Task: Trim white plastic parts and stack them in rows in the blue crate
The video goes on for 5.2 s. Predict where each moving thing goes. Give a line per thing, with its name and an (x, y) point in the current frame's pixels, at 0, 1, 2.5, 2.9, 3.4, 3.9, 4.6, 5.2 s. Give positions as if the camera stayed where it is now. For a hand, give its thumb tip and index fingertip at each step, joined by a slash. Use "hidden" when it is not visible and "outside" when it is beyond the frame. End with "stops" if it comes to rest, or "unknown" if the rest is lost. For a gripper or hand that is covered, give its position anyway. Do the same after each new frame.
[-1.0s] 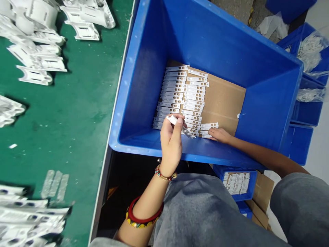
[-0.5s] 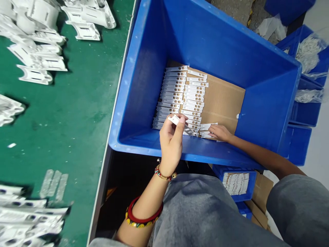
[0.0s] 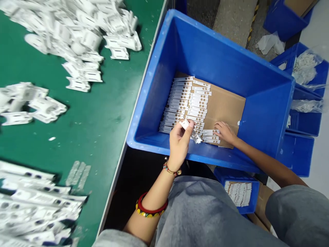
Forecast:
bunch of white plastic strips: (189, 129) outside outside (28, 148) (16, 159) (18, 131) (9, 165) (10, 137)
left hand: (194, 122)/(195, 128) (60, 228)/(44, 242) (70, 229)/(61, 234) (73, 226)/(51, 239) (77, 223)/(64, 226) outside outside (31, 219)/(19, 205)
right hand: (213, 132)/(213, 130) (10, 186)/(16, 165) outside (0, 166)/(20, 143) (8, 163)/(2, 155) (38, 144)/outside (25, 170)/(25, 164) outside/(8, 143)

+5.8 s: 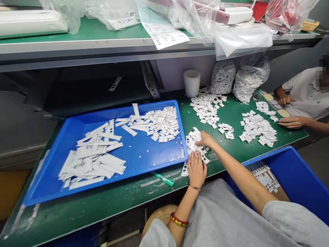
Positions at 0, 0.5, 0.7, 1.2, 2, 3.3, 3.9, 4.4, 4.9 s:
bunch of white plastic strips: (195, 137) (196, 140) (208, 136) (195, 138) (230, 137) hidden (216, 149) (234, 145) (231, 147)
left hand: (203, 163)/(200, 152) (204, 165)/(200, 153) (202, 164)/(200, 152) (201, 163)/(198, 152) (205, 162)/(205, 153) (203, 162)/(211, 157) (211, 159)/(212, 160) (204, 147)/(204, 139) (201, 140)/(200, 132)
right hand: (194, 145)/(199, 137) (198, 147)/(199, 142) (204, 141)/(205, 137) (194, 145)/(197, 138) (222, 140)/(228, 134) unknown

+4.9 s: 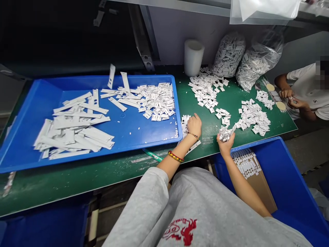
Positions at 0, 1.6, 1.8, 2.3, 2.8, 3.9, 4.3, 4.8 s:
bunch of white plastic strips: (226, 133) (221, 132) (217, 132) (215, 130) (223, 140) (261, 175) stops
white plastic strip with holes: hidden hidden hidden hidden (236, 147) (245, 195) (242, 190) (252, 195)
left hand: (196, 124)/(196, 116) (224, 149)/(219, 123) (226, 140)/(218, 123) (221, 133)/(217, 125) unknown
right hand: (217, 135)/(226, 132) (210, 136)/(213, 129) (211, 138)/(214, 129) (214, 141)/(216, 129) (236, 151)/(227, 145) (247, 200)/(245, 194) (245, 195)/(242, 189) (254, 189)/(253, 187)

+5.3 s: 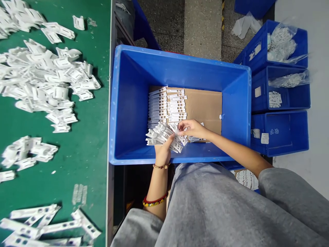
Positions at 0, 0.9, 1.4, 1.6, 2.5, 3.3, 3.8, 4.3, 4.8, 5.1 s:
bunch of white plastic strips: (166, 137) (157, 138) (158, 137) (160, 138) (169, 137) stops
white plastic strip with holes: (178, 131) (196, 119) (195, 123) (195, 125) (195, 124) (195, 124) hidden hidden hidden hidden
white plastic strip with holes: hidden hidden hidden hidden (189, 109) (194, 118) stops
white plastic strip with holes: hidden hidden hidden hidden hidden hidden (174, 129) (194, 111) (196, 117) (196, 119)
left hand: (174, 134)/(167, 126) (166, 133)/(159, 127) (167, 133)/(161, 128) (170, 135)/(165, 128) (179, 137)/(175, 131) (178, 136)/(174, 130) (177, 136)/(172, 127) (178, 136)/(173, 131) (176, 136)/(171, 130) (175, 136)/(170, 130)
right hand: (177, 136)/(179, 131) (197, 120)/(195, 120) (199, 122)/(196, 122) (197, 123)/(196, 122) (190, 111)/(189, 111) (199, 119)/(195, 121) (174, 130)/(174, 127) (195, 112)/(193, 111) (199, 119)/(196, 116) (201, 120)/(198, 117)

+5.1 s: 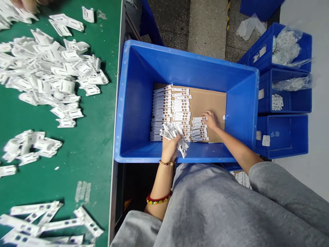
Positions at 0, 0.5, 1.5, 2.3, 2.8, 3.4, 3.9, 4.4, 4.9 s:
white plastic strip with holes: hidden hidden hidden (199, 104) (197, 111) stops
right hand: (204, 119)/(202, 117) (193, 123)/(191, 120) (197, 115)/(194, 112) (201, 106)/(196, 104) (198, 113)/(194, 111) (179, 146)/(183, 139) (197, 118)/(195, 117) (201, 110)/(197, 109) (184, 119)/(183, 120)

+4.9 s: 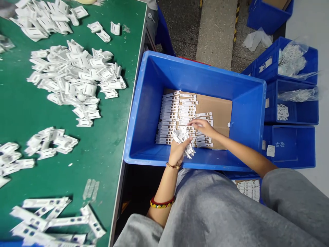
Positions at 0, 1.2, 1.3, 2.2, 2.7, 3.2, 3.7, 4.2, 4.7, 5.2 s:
white plastic strip with holes: hidden hidden hidden (205, 117) (204, 105) (202, 107) stops
white plastic strip with holes: hidden hidden hidden hidden hidden hidden (192, 130) (205, 104) (204, 107) (203, 105)
left hand: (194, 137)/(187, 131) (192, 137)/(189, 135) (191, 137)/(189, 135) (192, 136)/(186, 135) (189, 136)/(184, 133) (189, 135)/(184, 134) (188, 134)/(184, 134) (185, 135)/(182, 134) stops
right hand: (192, 125)/(190, 125) (203, 112)/(200, 110) (203, 112)/(200, 110) (206, 114)/(207, 115) (206, 107)/(201, 105) (202, 107)/(198, 106) (193, 120)/(191, 120) (209, 105)/(204, 101) (208, 109)/(205, 109) (205, 104)/(202, 103)

